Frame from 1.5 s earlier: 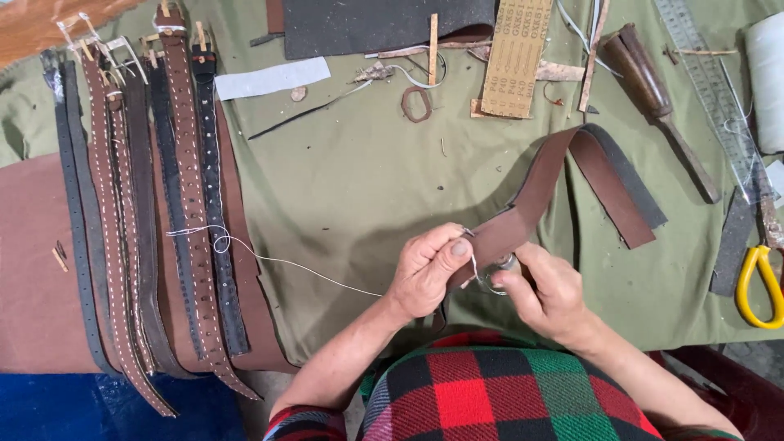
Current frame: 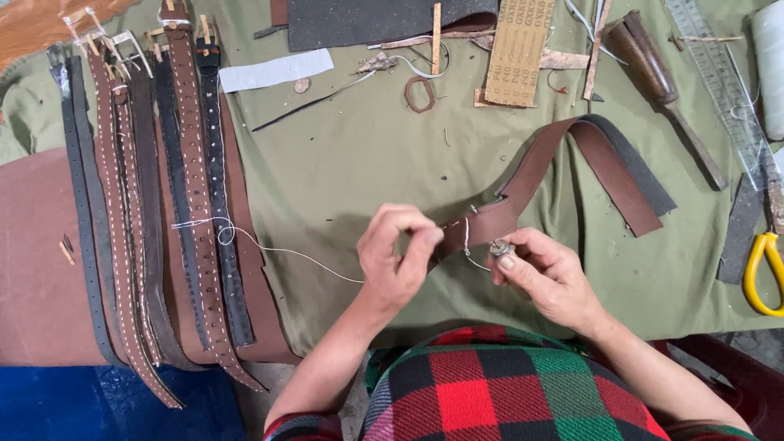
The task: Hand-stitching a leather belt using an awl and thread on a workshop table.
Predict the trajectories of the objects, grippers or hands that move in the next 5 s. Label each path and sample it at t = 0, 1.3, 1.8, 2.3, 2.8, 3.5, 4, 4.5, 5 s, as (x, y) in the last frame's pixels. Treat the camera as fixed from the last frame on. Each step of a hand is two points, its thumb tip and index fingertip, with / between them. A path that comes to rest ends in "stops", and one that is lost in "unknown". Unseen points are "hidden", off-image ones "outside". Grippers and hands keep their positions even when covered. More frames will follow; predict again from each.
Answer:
brown and black leather strap: (512, 206) (505, 215) (506, 219) (507, 218) (507, 215) (502, 217) (501, 223) (507, 223) (510, 221)
wooden-handled stitching awl: (500, 250) (499, 251) (497, 257) (496, 262) (497, 259) (496, 259) (495, 263) (499, 268) (506, 274)
white stitching thread: (467, 240) (459, 246) (453, 234) (449, 239) (450, 236) (452, 233) (453, 240) (461, 244) (464, 252)
left hand: (445, 227)/(435, 221) (448, 245)/(442, 236) (436, 238)/(444, 239) (446, 224)/(453, 223) (452, 229)/(458, 231) (439, 229)/(442, 235) (454, 237)/(458, 224) (461, 245)/(474, 233) (460, 249)/(470, 242)
right hand: (504, 258)/(492, 250) (494, 263)/(500, 245) (492, 270)/(497, 250) (488, 277)/(495, 258) (489, 272)/(495, 255) (492, 272)/(494, 257) (495, 275)/(492, 258) (502, 282)/(494, 271) (511, 290)/(500, 274)

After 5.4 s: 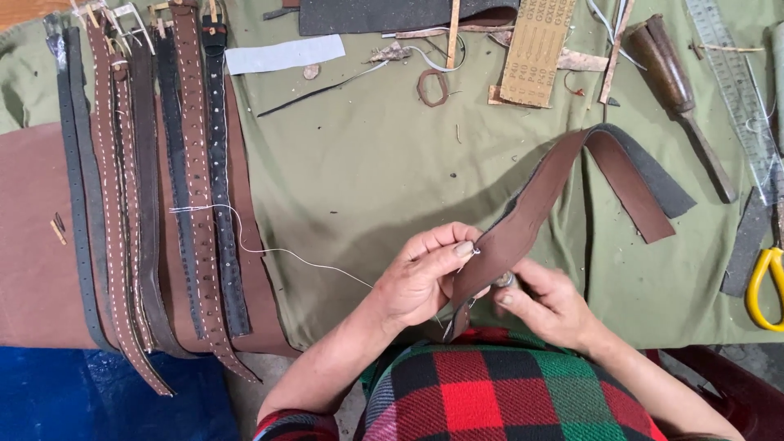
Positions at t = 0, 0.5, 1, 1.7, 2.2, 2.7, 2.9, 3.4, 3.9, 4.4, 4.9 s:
brown and black leather strap: (522, 227) (521, 226) (526, 229) (508, 215) (509, 225) (503, 213) (504, 214) (505, 204) (514, 198) stops
wooden-handled stitching awl: (503, 279) (513, 270) (509, 293) (504, 262) (498, 266) (512, 262) (515, 259) (527, 255) (540, 243) (579, 235) (617, 216)
white stitching thread: (474, 251) (476, 251) (480, 255) (449, 318) (426, 329) (412, 322) (427, 292) (466, 221) (492, 233) (497, 235) (509, 233)
left hand: (470, 249)/(482, 241) (469, 249)/(481, 239) (471, 251)/(483, 239) (486, 246)/(483, 225) (472, 226)/(465, 217) (458, 211)/(456, 208) (463, 213)/(463, 216) (452, 207)/(451, 217) (477, 225)/(474, 231) (480, 228)/(472, 237) (485, 233)/(481, 238)
right hand: (504, 291)/(491, 275) (502, 282)/(511, 263) (523, 292)/(494, 293) (505, 275)/(491, 268) (496, 276)/(491, 266) (511, 274)/(501, 262) (506, 271)/(509, 250) (519, 269)/(521, 252) (492, 242)/(517, 237) (524, 234)/(553, 229) (541, 215)/(572, 222)

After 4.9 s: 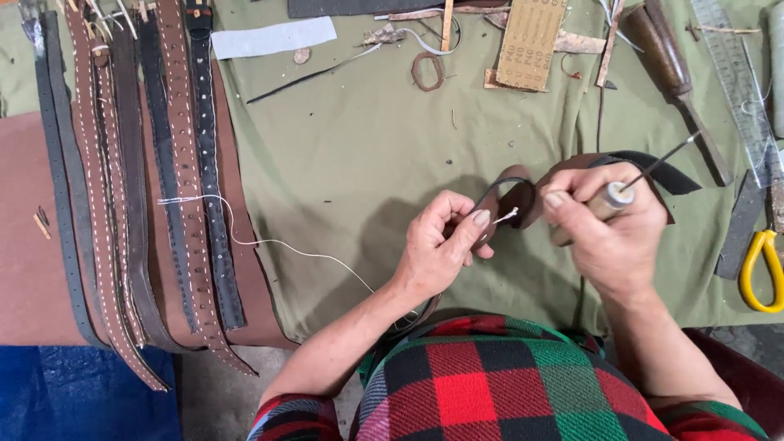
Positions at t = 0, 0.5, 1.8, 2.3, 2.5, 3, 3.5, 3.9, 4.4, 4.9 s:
brown and black leather strap: (514, 184) (503, 184) (480, 179) (482, 180) (480, 179) (476, 179) (471, 182) (461, 181) (458, 181) (465, 178)
wooden-handled stitching awl: (616, 195) (561, 221) (628, 210) (573, 210) (573, 209) (568, 209) (561, 211) (554, 223) (548, 230) (531, 237)
white stitching thread: (507, 216) (507, 219) (508, 205) (513, 211) (514, 212) (515, 216) (512, 218) (505, 220) (494, 230) (493, 237)
left hand: (483, 217)/(478, 222) (489, 216)/(485, 223) (474, 217)/(463, 227) (479, 219)/(476, 224) (481, 219)/(478, 225) (483, 220)/(480, 224) (488, 222)/(481, 226) (494, 227)/(494, 211) (479, 223)/(488, 219) (477, 219)/(475, 185)
right hand: (539, 197)/(571, 202) (509, 219)/(531, 222) (566, 205)/(598, 209) (521, 218)/(547, 218) (520, 218)/(548, 218) (514, 217)/(542, 217) (510, 218)/(537, 216) (505, 223)/(529, 223) (499, 230)/(522, 231) (499, 255)/(509, 243)

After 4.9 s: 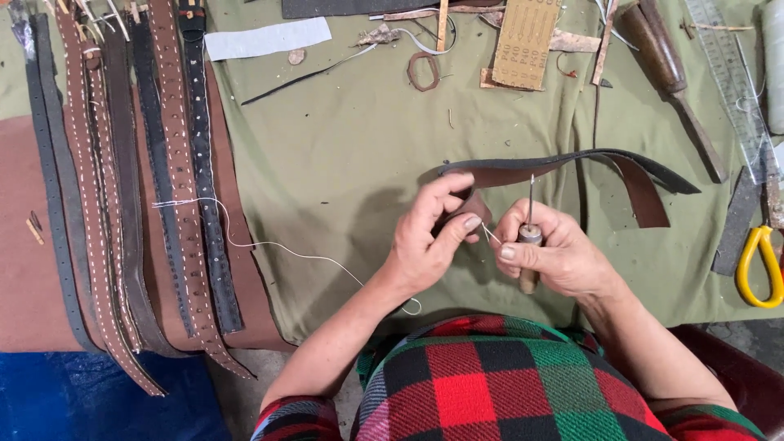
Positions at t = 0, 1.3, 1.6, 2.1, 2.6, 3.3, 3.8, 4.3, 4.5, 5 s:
brown and black leather strap: (463, 176) (467, 160) (460, 150) (458, 162) (466, 159) (461, 161) (457, 163) (465, 161) stops
wooden-handled stitching awl: (529, 235) (520, 114) (522, 118) (510, 134) (527, 128) (531, 131) (508, 136) (532, 136) (533, 127) (529, 132)
white stitching thread: (491, 235) (461, 179) (469, 165) (468, 176) (470, 175) (470, 175) (462, 178) (471, 171) (473, 166) (474, 165)
left hand: (475, 217)/(473, 184) (455, 95)/(460, 104) (449, 94)/(454, 104) (457, 106)/(457, 110) (464, 107)/(464, 114) (464, 111)/(463, 119) (460, 110)/(460, 116) (468, 116)/(466, 121) stops
right hand: (498, 254)/(507, 242) (497, 87)/(504, 90) (494, 109)/(494, 104) (478, 143)/(477, 123) (497, 126)/(498, 106) (497, 122)/(507, 102) (478, 137)/(476, 118) (494, 132)/(494, 113) (502, 120)/(497, 105) (495, 129)/(488, 106)

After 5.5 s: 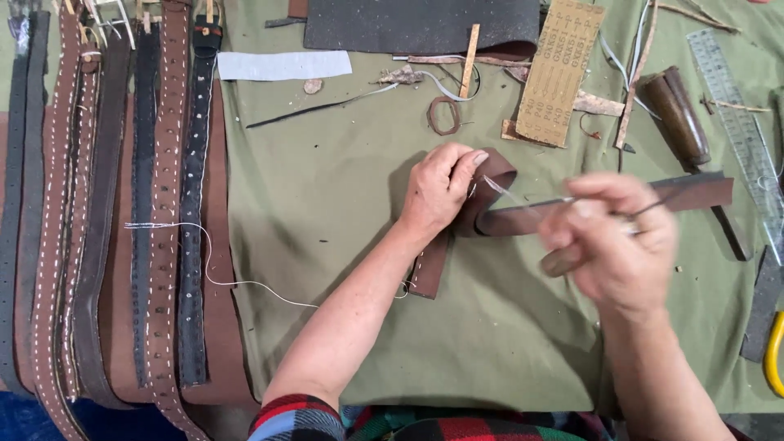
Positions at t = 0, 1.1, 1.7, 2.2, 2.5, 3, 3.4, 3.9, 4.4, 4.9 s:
brown and black leather strap: (483, 218) (480, 227) (506, 230) (563, 176) (539, 180) (552, 181) (562, 179) (560, 175) (571, 168) (548, 148)
wooden-handled stitching awl: (606, 233) (657, 220) (713, 229) (645, 220) (602, 214) (531, 204) (536, 210) (536, 214) (552, 201) (560, 219)
white stitching thread: (512, 196) (558, 230) (553, 251) (568, 246) (534, 236) (593, 246) (598, 248) (599, 249) (523, 232) (505, 210)
left hand: (480, 158)/(472, 168) (456, 146)/(461, 172) (462, 167)/(473, 175) (482, 192)/(488, 187) (478, 186)/(486, 177) (475, 175)/(481, 165) (477, 176)/(486, 167) (485, 181)/(494, 173) (496, 232)/(489, 184) (456, 190)/(466, 179)
right hand: (577, 213)/(577, 188) (651, 232)/(639, 172) (693, 228)/(680, 203) (761, 162)/(764, 141) (544, 211)/(543, 192) (500, 188)/(499, 180) (499, 195)/(500, 180) (503, 195)/(502, 183) (519, 184)/(522, 181) (523, 192)/(524, 189)

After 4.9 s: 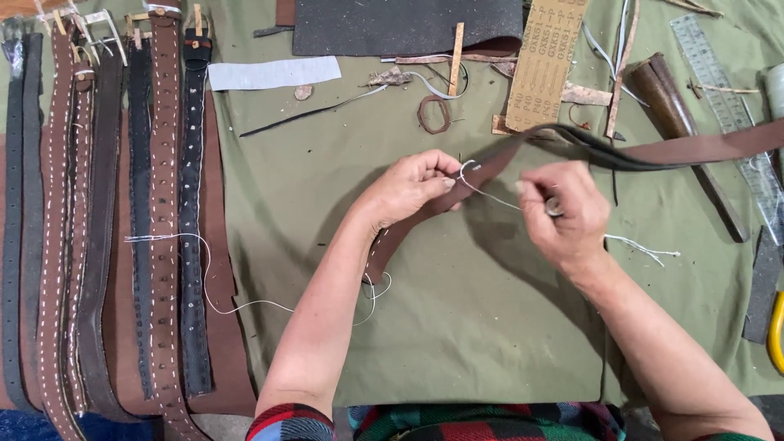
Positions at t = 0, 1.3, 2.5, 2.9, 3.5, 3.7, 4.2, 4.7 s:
brown and black leather strap: (539, 137) (516, 155) (539, 157) (542, 155) (544, 154) (545, 153) (567, 168) (582, 179)
wooden-handled stitching awl: (554, 206) hidden (514, 203) (506, 204) (507, 204) (505, 201) (518, 204) (535, 215)
white stitching thread: (500, 201) hidden (568, 92) stops
left hand: (450, 183)/(460, 173) (434, 193)/(469, 191) (465, 180)/(470, 163) (470, 180)/(474, 163) (473, 182)/(478, 164) (478, 186)/(485, 165) (505, 186)/(520, 179) (517, 205)/(533, 201)

